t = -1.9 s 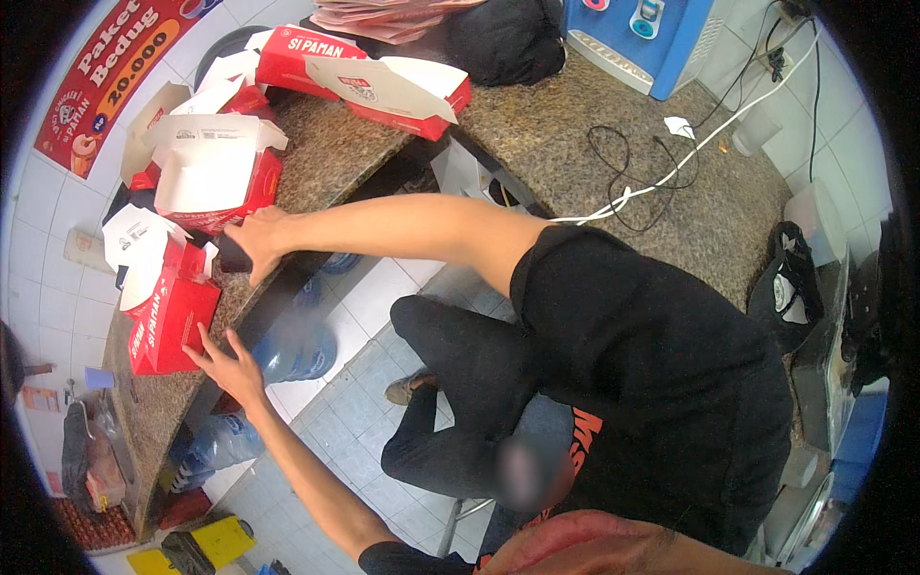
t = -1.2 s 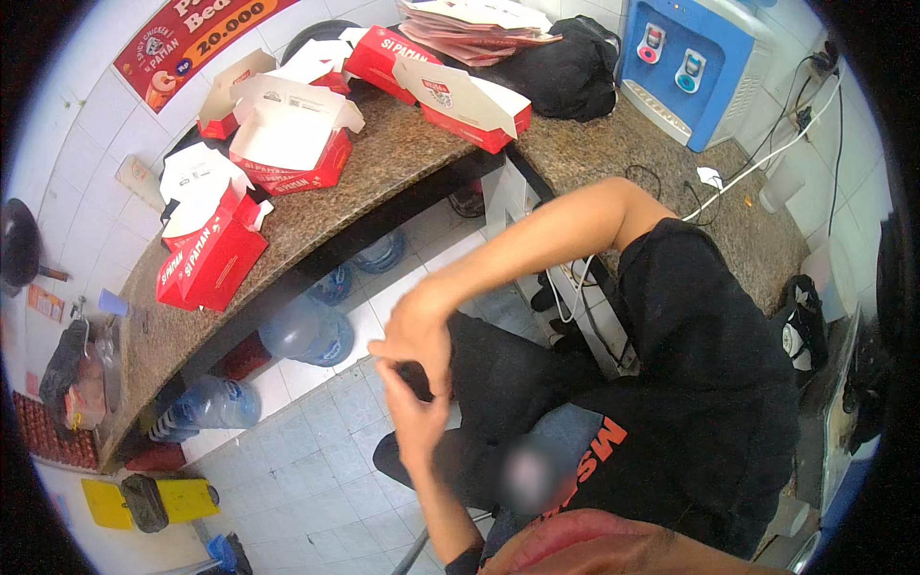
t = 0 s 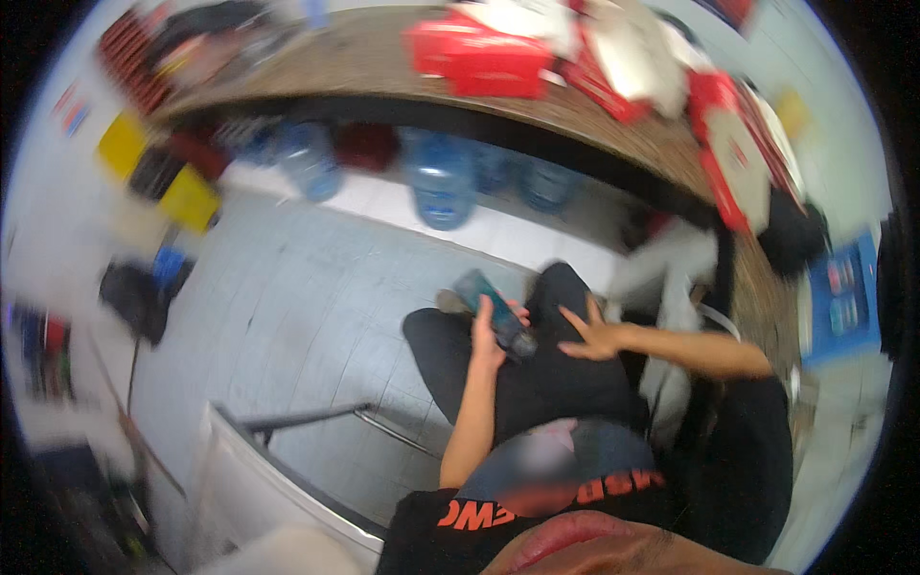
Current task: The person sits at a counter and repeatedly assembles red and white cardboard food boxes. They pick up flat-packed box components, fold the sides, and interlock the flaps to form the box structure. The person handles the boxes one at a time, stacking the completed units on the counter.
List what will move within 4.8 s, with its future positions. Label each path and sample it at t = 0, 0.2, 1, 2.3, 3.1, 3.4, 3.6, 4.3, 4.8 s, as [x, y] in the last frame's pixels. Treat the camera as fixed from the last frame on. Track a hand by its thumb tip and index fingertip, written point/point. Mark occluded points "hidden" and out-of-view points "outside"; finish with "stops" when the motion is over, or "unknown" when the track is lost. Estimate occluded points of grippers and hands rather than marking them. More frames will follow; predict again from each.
black smartphone: [496, 315] [466, 322] [486, 317] [305, 234] [216, 194] [119, 186] [63, 222] [39, 327] [43, 371]
left hand: [482, 296]/[501, 296] [451, 304]/[477, 307] [475, 295]/[499, 308] [299, 215]/[325, 228] [197, 192]/[229, 188] [96, 208]/[128, 173] [47, 252]/[72, 206] [33, 342]/[40, 322] [39, 378]/[43, 379]
right hand: [564, 350]/[568, 309] [531, 310]/[543, 284] [685, 395]/[681, 398] [471, 234]/[472, 241] [478, 146]/[489, 161] [397, 115]/[413, 123] [299, 122]/[317, 125] [134, 272]/[147, 276] [72, 365]/[79, 370]

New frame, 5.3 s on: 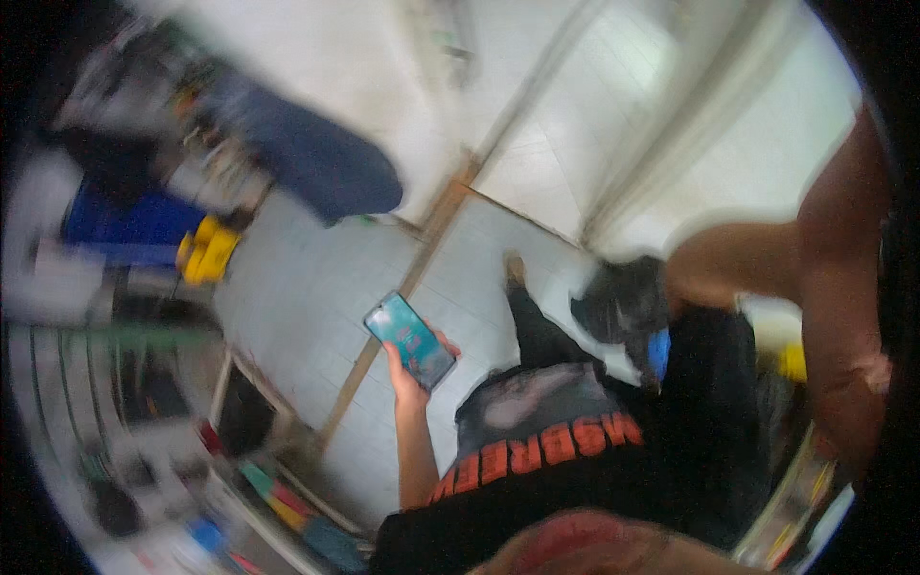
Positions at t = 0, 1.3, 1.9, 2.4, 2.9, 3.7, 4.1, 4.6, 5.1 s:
black smartphone: [410, 342] hidden outside outside outside outside outside outside outside
left hand: [379, 343]/[425, 321] outside outside outside outside outside outside outside outside

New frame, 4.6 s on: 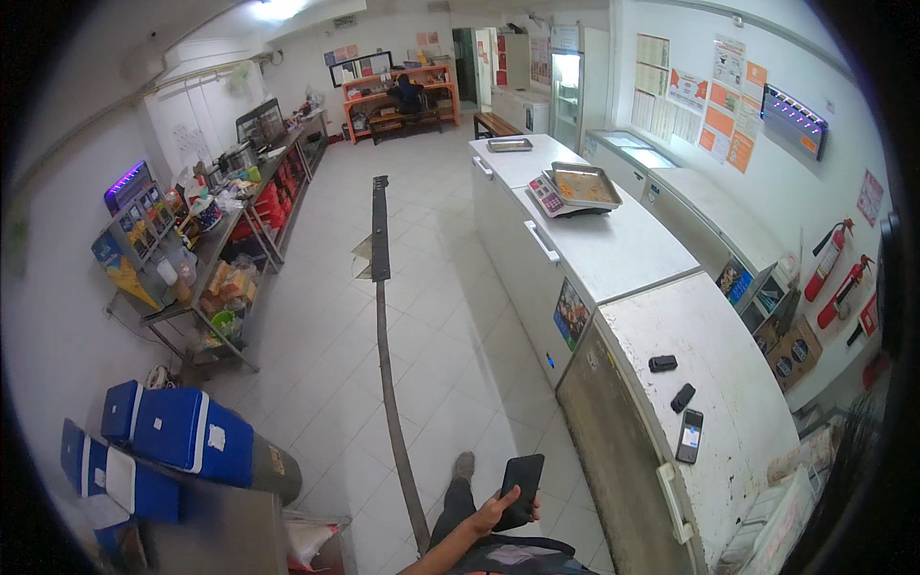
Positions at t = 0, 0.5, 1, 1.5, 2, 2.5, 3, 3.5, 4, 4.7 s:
black smartphone: [519, 490] [486, 375] [480, 329] [471, 233] [433, 179] [405, 150] [395, 139] [412, 110] [429, 108] [447, 92]
left hand: [515, 484]/[537, 488] [483, 365]/[503, 379] [479, 316]/[495, 333] [464, 225]/[482, 239] [422, 175]/[440, 179] [397, 146]/[409, 150] [390, 136]/[400, 139] [408, 107]/[416, 112] [426, 106]/[433, 110] [445, 89]/[450, 93]
right hand: [537, 500]/[535, 497] [559, 446]/[562, 447] [568, 452]/[571, 454] [528, 330]/[530, 330] [502, 239]/[500, 244] [434, 89]/[425, 96] [413, 70]/[410, 69] [419, 68]/[419, 66] [448, 62]/[439, 65] [474, 105]/[476, 107]

